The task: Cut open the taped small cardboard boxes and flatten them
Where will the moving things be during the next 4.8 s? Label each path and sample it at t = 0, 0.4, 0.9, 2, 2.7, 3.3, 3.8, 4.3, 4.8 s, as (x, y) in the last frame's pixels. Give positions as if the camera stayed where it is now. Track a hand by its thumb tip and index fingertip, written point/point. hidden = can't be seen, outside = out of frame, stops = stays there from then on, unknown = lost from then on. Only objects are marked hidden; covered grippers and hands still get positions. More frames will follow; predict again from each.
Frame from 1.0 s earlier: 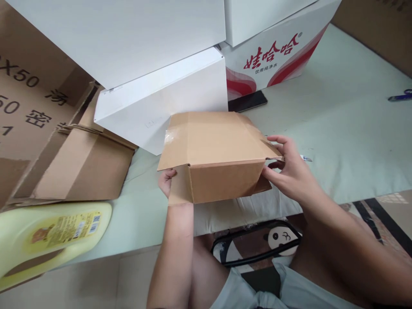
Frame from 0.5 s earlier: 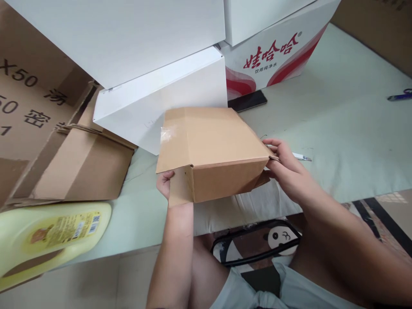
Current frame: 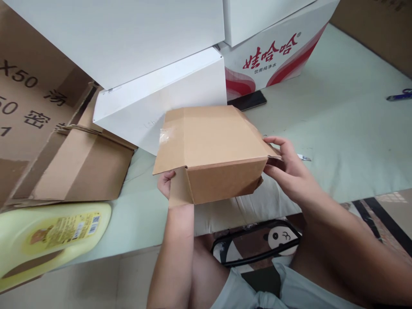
small brown cardboard box: (214, 153) (216, 154) (217, 155) (225, 159) (226, 159) (225, 160) (223, 162) stops
left hand: (173, 171)/(172, 170) (172, 172)/(169, 168) (177, 173)/(174, 168) (188, 169)/(187, 167) (187, 170)/(186, 164) (188, 169)/(187, 165) (186, 160)/(189, 153) (182, 158)/(188, 154) (182, 157)/(189, 154)

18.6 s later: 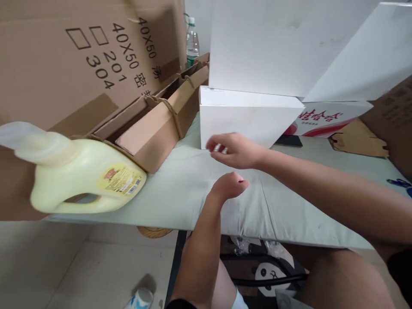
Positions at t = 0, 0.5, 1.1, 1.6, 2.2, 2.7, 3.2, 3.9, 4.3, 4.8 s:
small brown cardboard box: (142, 137) (146, 141) (260, 187) (274, 214) (273, 198) (253, 182) (229, 141) (267, 155) (280, 172) (283, 178)
white utility knife: (325, 187) (325, 187) (325, 187) (325, 187) (325, 187) (310, 190) (324, 183) (351, 184) (361, 199) (359, 201)
left hand: (243, 183)/(233, 184) (232, 187)/(228, 193) (276, 243)/(253, 249) (257, 163)/(259, 155) (270, 167)/(262, 153) (241, 152)/(241, 149) (223, 150)/(221, 147) (253, 152)/(253, 158) (272, 169)/(267, 184) (287, 180)/(284, 166)
right hand: (214, 154)/(207, 153) (152, 135)/(149, 142) (284, 180)/(285, 193) (336, 222)/(309, 197) (309, 223)/(296, 201) (315, 196)/(310, 189) (307, 180)/(309, 185) (329, 181)/(331, 176) (340, 195)/(341, 194) (343, 186)/(323, 182)

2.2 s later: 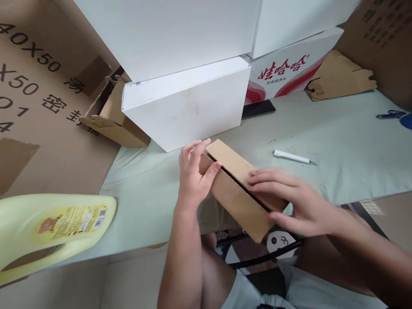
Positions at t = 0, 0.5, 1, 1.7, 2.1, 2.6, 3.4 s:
small brown cardboard box: (241, 189) (227, 173) (191, 137) (230, 140) (250, 154) (251, 162) (251, 165)
white utility knife: (294, 157) (293, 159) (293, 154) (309, 155) (319, 173) (318, 176) (289, 176)
left hand: (220, 162)/(211, 145) (190, 151)/(193, 146) (165, 158)/(176, 149) (203, 147)/(216, 148) (234, 157)/(241, 171) (245, 168)/(244, 150) (245, 170)/(248, 154)
right hand: (267, 217)/(250, 195) (297, 164)/(292, 158) (272, 157)/(279, 161) (283, 161)/(287, 152) (296, 175)/(296, 174) (293, 167)/(279, 162) (266, 165)/(259, 160)

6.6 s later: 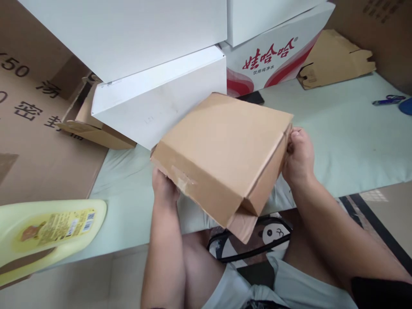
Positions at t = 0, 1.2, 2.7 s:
small brown cardboard box: (222, 159) (223, 121) (332, 55)
left hand: (165, 155)/(171, 160) (170, 169)/(175, 155) (181, 165)/(170, 180)
right hand: (291, 131)/(281, 141) (276, 154)/(286, 124) (271, 138)/(292, 140)

